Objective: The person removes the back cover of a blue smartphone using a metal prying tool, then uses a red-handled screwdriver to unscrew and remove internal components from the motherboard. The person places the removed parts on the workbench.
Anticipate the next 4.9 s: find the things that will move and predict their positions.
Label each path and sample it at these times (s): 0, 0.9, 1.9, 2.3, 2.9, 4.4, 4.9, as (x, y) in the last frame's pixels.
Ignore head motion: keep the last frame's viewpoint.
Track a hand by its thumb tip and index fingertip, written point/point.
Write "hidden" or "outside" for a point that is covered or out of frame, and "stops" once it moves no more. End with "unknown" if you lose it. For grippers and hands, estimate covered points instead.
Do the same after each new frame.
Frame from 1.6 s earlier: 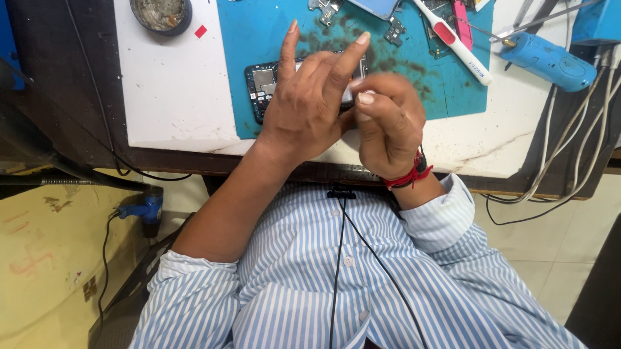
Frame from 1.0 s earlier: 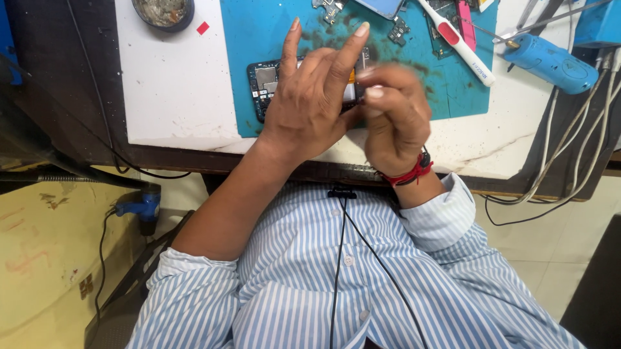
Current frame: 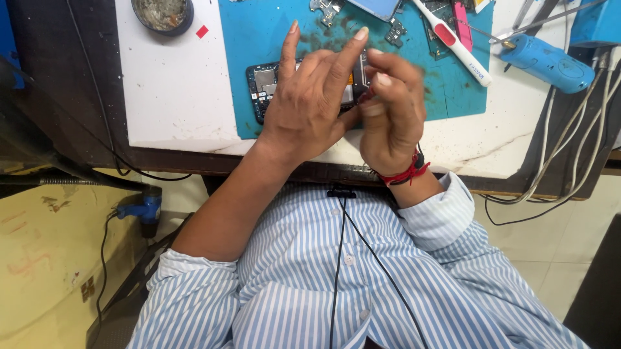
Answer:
opened black smartphone: (308, 89) (306, 89) (307, 89) (307, 88) (306, 85) (320, 16) (320, 23)
red-handled screwdriver: (367, 96) (373, 97) (377, 98) (378, 96) (434, 81) hidden hidden
left hand: (368, 109)/(353, 37) (369, 109)/(352, 37) (369, 111)/(354, 38) (371, 111)/(358, 42) (355, 117)/(336, 44) outside outside
right hand: (375, 98)/(376, 84) (384, 99)/(383, 83) (393, 101)/(394, 83) (387, 96)/(399, 77) (449, 84)/(489, 66) outside unknown

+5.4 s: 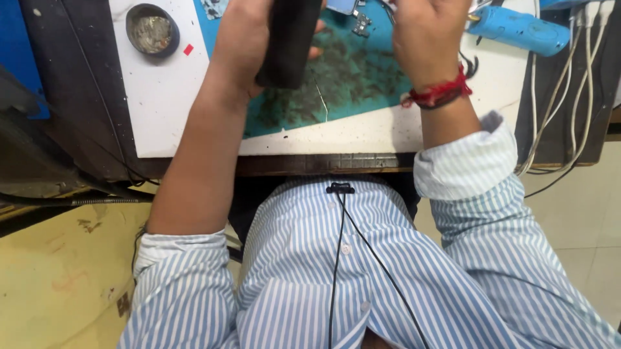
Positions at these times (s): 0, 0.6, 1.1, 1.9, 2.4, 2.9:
opened black smartphone: (292, 34) (291, 85) (289, 86) stops
red-handled screwdriver: hidden (386, 68) (345, 71) (365, 97) (350, 97) hidden
left hand: outside (326, 113)/(306, 55) (327, 110)/(309, 66) (346, 44)/(333, 45) (340, 39)/(328, 42) (340, 38)/(329, 39)
right hand: outside/(398, 5) (368, 77)/(377, 60) (343, 74)/(351, 70) (346, 94)/(359, 85) (359, 89)/(353, 82) unknown

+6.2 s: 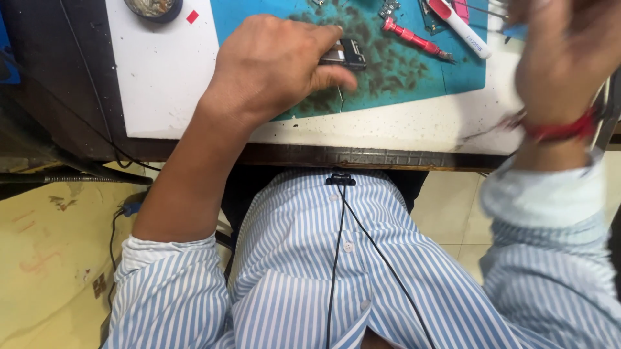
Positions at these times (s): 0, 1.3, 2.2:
long metal tweezers: (500, 14) (451, 49) (434, 84)
black plastic speaker module: (353, 53) (361, 53) (367, 10)
left hand: (350, 89)/(326, 43) (348, 74)/(329, 49) (342, 83)/(334, 47)
right hand: (520, 27)/(528, 23) (411, 56)/(414, 46) (407, 67)/(417, 35)

